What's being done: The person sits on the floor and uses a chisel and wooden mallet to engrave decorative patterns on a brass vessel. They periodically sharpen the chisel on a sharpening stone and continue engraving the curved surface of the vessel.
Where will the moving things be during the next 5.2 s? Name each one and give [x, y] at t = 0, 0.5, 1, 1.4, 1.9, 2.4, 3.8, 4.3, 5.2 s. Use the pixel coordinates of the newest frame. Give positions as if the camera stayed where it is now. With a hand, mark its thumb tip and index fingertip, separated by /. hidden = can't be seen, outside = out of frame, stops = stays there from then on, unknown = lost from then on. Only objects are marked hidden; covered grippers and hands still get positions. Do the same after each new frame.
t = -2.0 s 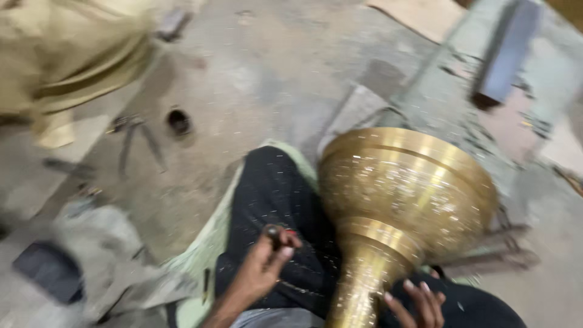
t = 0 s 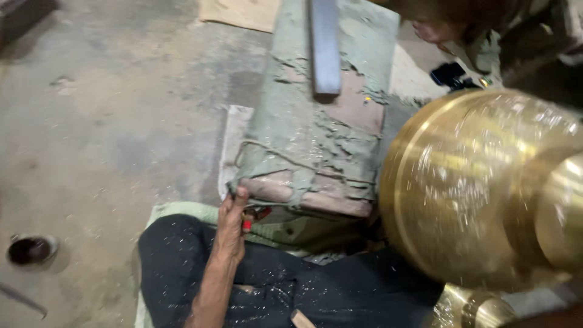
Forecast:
engraved brass vessel with long neck: hidden [477, 149] [431, 164] [430, 170] [427, 163] stops
wooden bench covered in torn green cloth: [319, 105] [327, 109] [320, 138] [296, 133] stops
gray sharpening stone: [325, 44] [325, 44] [325, 44] [325, 44] [282, 77] [299, 151] [301, 158] stops
small chisel with dark handle: [231, 192] [243, 188] [237, 238] [231, 188] [221, 109] [258, 145] [296, 188] [299, 189] [329, 190]
left hand: [239, 190]/[251, 190] [258, 186]/[269, 195] [250, 231]/[263, 237] [179, 205]/[194, 196] [217, 124]/[226, 94] [236, 154]/[261, 138] [281, 171]/[287, 168] [281, 174]/[286, 169] [217, 100]/[218, 98]

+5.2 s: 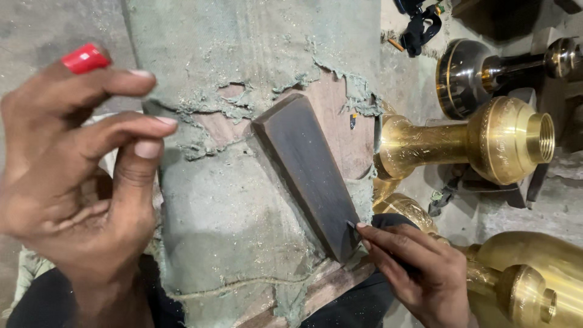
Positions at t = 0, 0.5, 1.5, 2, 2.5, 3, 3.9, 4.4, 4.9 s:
gray sharpening stone: [308, 175] [308, 175] [308, 175] [308, 190] [313, 196] [318, 203] [321, 210] [319, 213] [325, 216]
small chisel with dark handle: [383, 249] [380, 242] [389, 246] [375, 219] [394, 232] [393, 249] [405, 260] [409, 271] [396, 246]
left hand: [160, 129]/[164, 129] [172, 129]/[165, 113] [289, 207]/[297, 155] [272, 204]/[275, 139] [275, 211]/[281, 149] [280, 224]/[287, 165] [291, 230]/[298, 171] [285, 242]/[298, 187] [295, 252]/[304, 198]
right hand: [373, 249]/[368, 226] [365, 242]/[363, 220] [358, 236]/[359, 215] [349, 217]/[352, 204] [358, 216]/[358, 198] [363, 230]/[364, 217] [367, 236]/[368, 224] [370, 247]/[370, 229] [372, 252]/[373, 227]

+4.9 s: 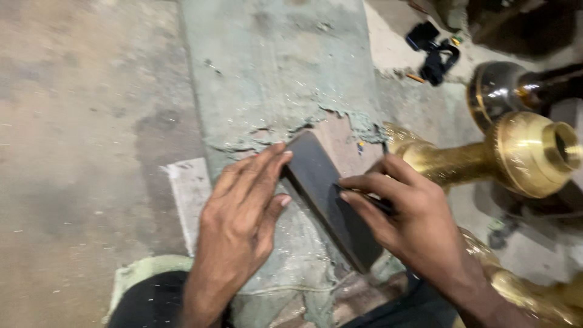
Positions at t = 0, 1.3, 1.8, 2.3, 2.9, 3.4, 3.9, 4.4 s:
gray sharpening stone: [331, 199] [328, 193] [316, 191] [315, 187] [316, 186] [315, 187] [314, 190] [318, 192]
small chisel with dark handle: [372, 200] [407, 237] [395, 231] [393, 227] [389, 229] [385, 237] [373, 223] [381, 232]
left hand: [285, 197]/[283, 152] [287, 200]/[286, 160] [283, 200]/[283, 161] [281, 202]/[280, 164] [282, 203]/[286, 166] [283, 201]/[286, 166] [281, 198]/[284, 163] [282, 205]/[283, 169]
right hand: [353, 207]/[352, 187] [384, 233]/[379, 217] [385, 221]/[375, 213] [378, 225]/[369, 212] [375, 228]/[369, 212] [367, 229]/[363, 212] [354, 219]/[352, 202] [355, 218]/[350, 206]

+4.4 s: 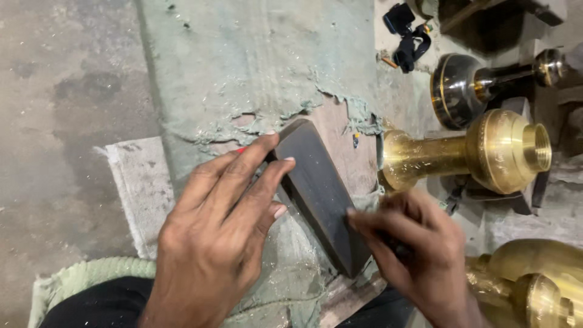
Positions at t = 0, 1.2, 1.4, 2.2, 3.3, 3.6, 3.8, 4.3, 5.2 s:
gray sharpening stone: [322, 195] [330, 206] [331, 206] [334, 211] [338, 217] [341, 218] [341, 218] [342, 223] [337, 223]
small chisel with dark handle: [385, 239] [386, 221] [395, 239] [400, 248] [399, 247] [402, 250] [391, 226] [417, 245] [410, 270]
left hand: [278, 210]/[281, 166] [272, 211]/[288, 170] [273, 212]/[288, 170] [276, 220]/[291, 179] [276, 223]/[298, 184] [279, 225]/[299, 185] [278, 224]/[298, 183] [284, 214]/[301, 184] [281, 225]/[300, 192]
right hand: [354, 221]/[352, 208] [363, 224]/[366, 214] [361, 227]/[366, 219] [364, 226]/[364, 211] [367, 228]/[364, 213] [363, 227]/[364, 217] [359, 220]/[362, 210] [395, 242]/[394, 224] [393, 265]/[385, 254]

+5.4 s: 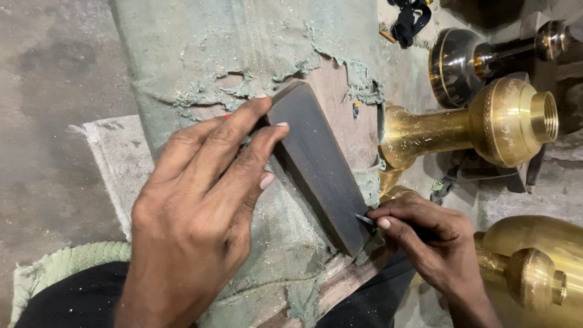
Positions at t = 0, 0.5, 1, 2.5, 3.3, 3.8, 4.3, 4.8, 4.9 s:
gray sharpening stone: [320, 167] [317, 166] [314, 165] [306, 169] [315, 170] [322, 174] [325, 179] [327, 179] [331, 182]
small chisel with dark handle: [401, 228] [402, 229] [403, 230] [398, 231] [388, 231] [393, 249] [399, 260] [385, 240] [401, 260]
left hand: [261, 171]/[278, 130] [264, 170]/[277, 131] [269, 168]/[277, 131] [263, 168]/[271, 129] [258, 166]/[271, 129] [263, 173]/[278, 131] [256, 183]/[277, 136] [254, 187]/[282, 132] [258, 182]/[285, 129]
right hand: [385, 223]/[376, 215] [382, 227]/[378, 213] [378, 228]/[375, 213] [368, 235]/[362, 217] [364, 240]/[361, 224] [366, 244]/[363, 234] [364, 242]/[360, 230] [354, 239]/[352, 229] [359, 238]/[355, 230]

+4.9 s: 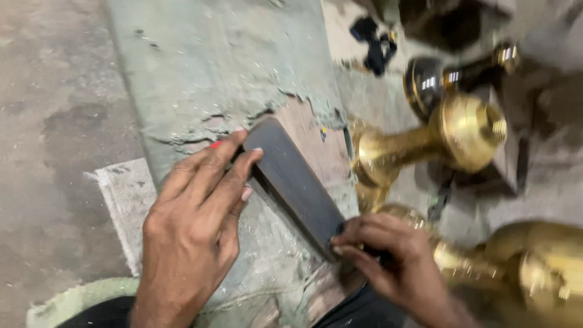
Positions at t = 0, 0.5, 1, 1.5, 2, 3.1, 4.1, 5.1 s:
small chisel with dark handle: [369, 251] [361, 243] [354, 231] [368, 250] [363, 246] [357, 238] [354, 236] [399, 252]
left hand: [240, 193]/[255, 149] [241, 198]/[255, 155] [243, 199]/[255, 155] [240, 197]/[256, 152] [243, 199]/[258, 156] [246, 199]/[257, 156] [246, 202]/[262, 160] [249, 203]/[261, 168]
right hand: [332, 236]/[329, 230] [335, 244]/[332, 236] [333, 240]/[332, 233] [337, 242]/[335, 238] [335, 243]/[333, 236] [336, 243]/[336, 236] [334, 237]/[331, 228] [379, 250]/[375, 235]

